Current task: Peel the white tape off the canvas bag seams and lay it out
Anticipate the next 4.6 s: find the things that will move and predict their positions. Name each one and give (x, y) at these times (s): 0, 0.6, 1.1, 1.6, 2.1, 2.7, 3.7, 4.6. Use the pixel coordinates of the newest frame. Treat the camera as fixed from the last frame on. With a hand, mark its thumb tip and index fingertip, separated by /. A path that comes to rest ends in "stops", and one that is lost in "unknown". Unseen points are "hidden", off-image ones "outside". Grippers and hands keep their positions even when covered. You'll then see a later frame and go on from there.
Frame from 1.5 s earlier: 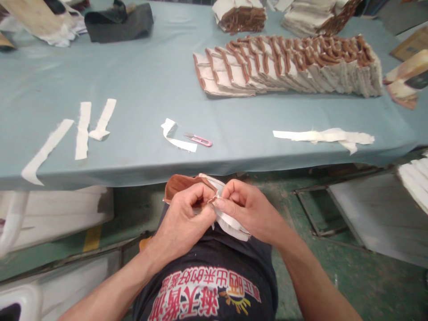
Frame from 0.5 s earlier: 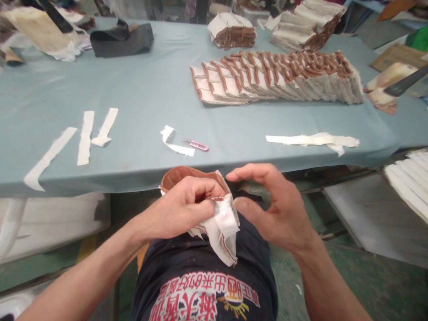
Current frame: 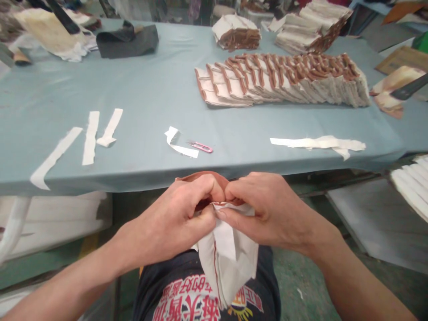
cream canvas bag with brown lining: (222, 234) (226, 234) (231, 239) (225, 232) (224, 234) (231, 234) (194, 213) (167, 247)
white fabric tape strip: (225, 239) (220, 231) (221, 237) (233, 241) (227, 239) (234, 238) hidden (197, 298)
left hand: (209, 208)/(215, 214) (207, 211)/(218, 214) (213, 218)/(221, 211) (225, 219)/(224, 222) (217, 223)/(207, 227) (230, 212)/(212, 223) (223, 242)/(184, 259) (196, 295)/outside
right hand: (221, 207)/(235, 215) (211, 210)/(231, 214) (221, 199)/(230, 218) (242, 218)/(244, 231) (238, 215)/(237, 228) (240, 208)/(243, 218) (217, 184)/(198, 172) (197, 236)/(200, 245)

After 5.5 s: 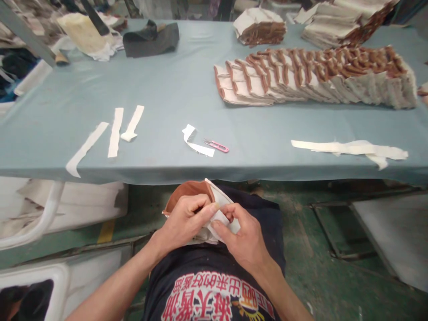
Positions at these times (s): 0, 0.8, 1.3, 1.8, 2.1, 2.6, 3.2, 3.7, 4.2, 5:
cream canvas bag with brown lining: (204, 210) (209, 207) (217, 208) (222, 208) (228, 217) (229, 221) (235, 222) (239, 228) (266, 238) (250, 233)
white fabric tape strip: (219, 221) (237, 238) (239, 223) (224, 267) (259, 183) (245, 184) (241, 190) (285, 179) (267, 182) (248, 181)
left hand: (216, 204)/(199, 221) (247, 216)/(237, 229) (230, 222)/(223, 226) (230, 202)/(221, 213) (234, 223)/(233, 227) (232, 199)/(228, 234) (230, 217)/(213, 227) (215, 222)/(200, 237) (256, 234)/(241, 233) (238, 224)/(229, 233)
right hand: (217, 221)/(222, 223) (238, 225)/(243, 245) (241, 207)/(243, 232) (233, 263)/(237, 286) (259, 190)/(248, 196) (243, 189)/(254, 208) (243, 193)/(254, 213) (284, 181)/(279, 203) (266, 187)/(278, 209) (247, 188)/(260, 203)

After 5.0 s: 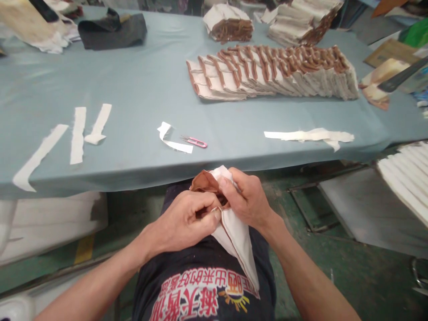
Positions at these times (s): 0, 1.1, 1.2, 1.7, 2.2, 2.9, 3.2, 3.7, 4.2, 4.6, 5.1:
cream canvas bag with brown lining: (226, 223) (214, 220) (214, 221) (212, 223) (201, 212) (204, 214) (200, 210) (197, 212) (197, 211) (197, 210) (198, 208)
white fabric tape strip: (222, 174) (225, 217) (224, 217) (217, 198) (216, 188) (224, 217) (220, 215) (213, 220) (211, 218) (214, 213) (217, 224)
left hand: (215, 217)/(207, 226) (212, 214)/(204, 225) (212, 215)/(203, 226) (216, 218)/(203, 227) (199, 190)/(190, 210) (214, 195)/(214, 224) (213, 198)/(199, 225) (213, 201)/(198, 225) (212, 196)/(195, 223) (208, 209)/(207, 222) (202, 217)/(200, 233)
right hand: (221, 180)/(234, 194) (225, 207)/(221, 211) (223, 206)/(225, 213) (221, 201)/(230, 207) (211, 195)/(226, 202) (223, 211)/(242, 241) (219, 209)/(233, 238) (217, 208)/(237, 234) (214, 205)/(235, 226) (211, 204)/(232, 223) (206, 208)/(220, 242)

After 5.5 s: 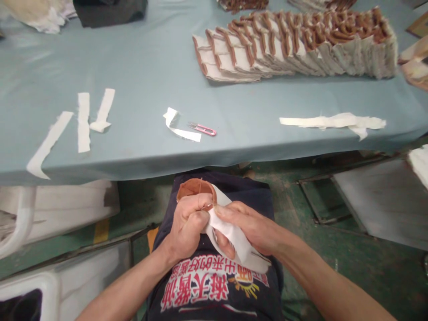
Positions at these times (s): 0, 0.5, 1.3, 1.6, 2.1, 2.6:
cream canvas bag with brown lining: (219, 221) (220, 223) (214, 208) (223, 218) (224, 214) (221, 215)
white fabric tape strip: (221, 225) (228, 228) (226, 227) (232, 248) (227, 242) (223, 236)
left hand: (206, 213)/(202, 225) (220, 205)/(213, 224) (221, 185)/(204, 202) (233, 204)/(213, 221) (221, 197)/(218, 203) (212, 210)/(224, 209)
right hand: (212, 205)/(224, 248) (217, 204)/(227, 244) (274, 234)/(262, 226) (220, 219)/(218, 175) (211, 211)/(241, 209) (237, 185)/(240, 215)

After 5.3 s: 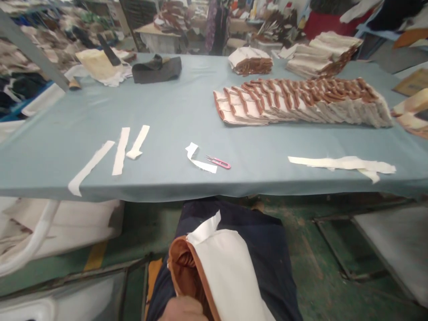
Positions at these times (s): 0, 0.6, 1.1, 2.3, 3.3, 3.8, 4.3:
cream canvas bag with brown lining: hidden (289, 317) (287, 258) (263, 247) (245, 246) (257, 252) (276, 263)
white fabric tape strip: hidden (212, 244) (253, 255) (261, 239) (273, 242) (279, 244) (297, 262)

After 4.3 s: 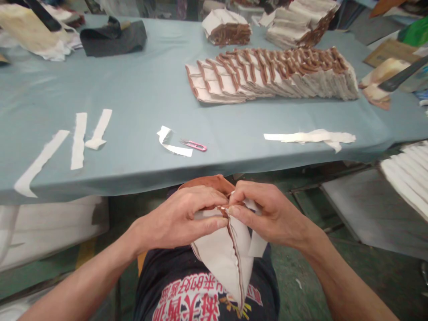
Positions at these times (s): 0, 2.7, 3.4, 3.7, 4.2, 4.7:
cream canvas bag with brown lining: (224, 236) outside hidden hidden hidden hidden
white fabric tape strip: (257, 230) (155, 220) (209, 208) (216, 199) (221, 195) (223, 169)
right hand: (231, 206)/(235, 215) (157, 205)/(156, 206) (209, 186)/(207, 179) (218, 189)/(216, 180) (220, 191)/(215, 179) (220, 165)/(225, 181)

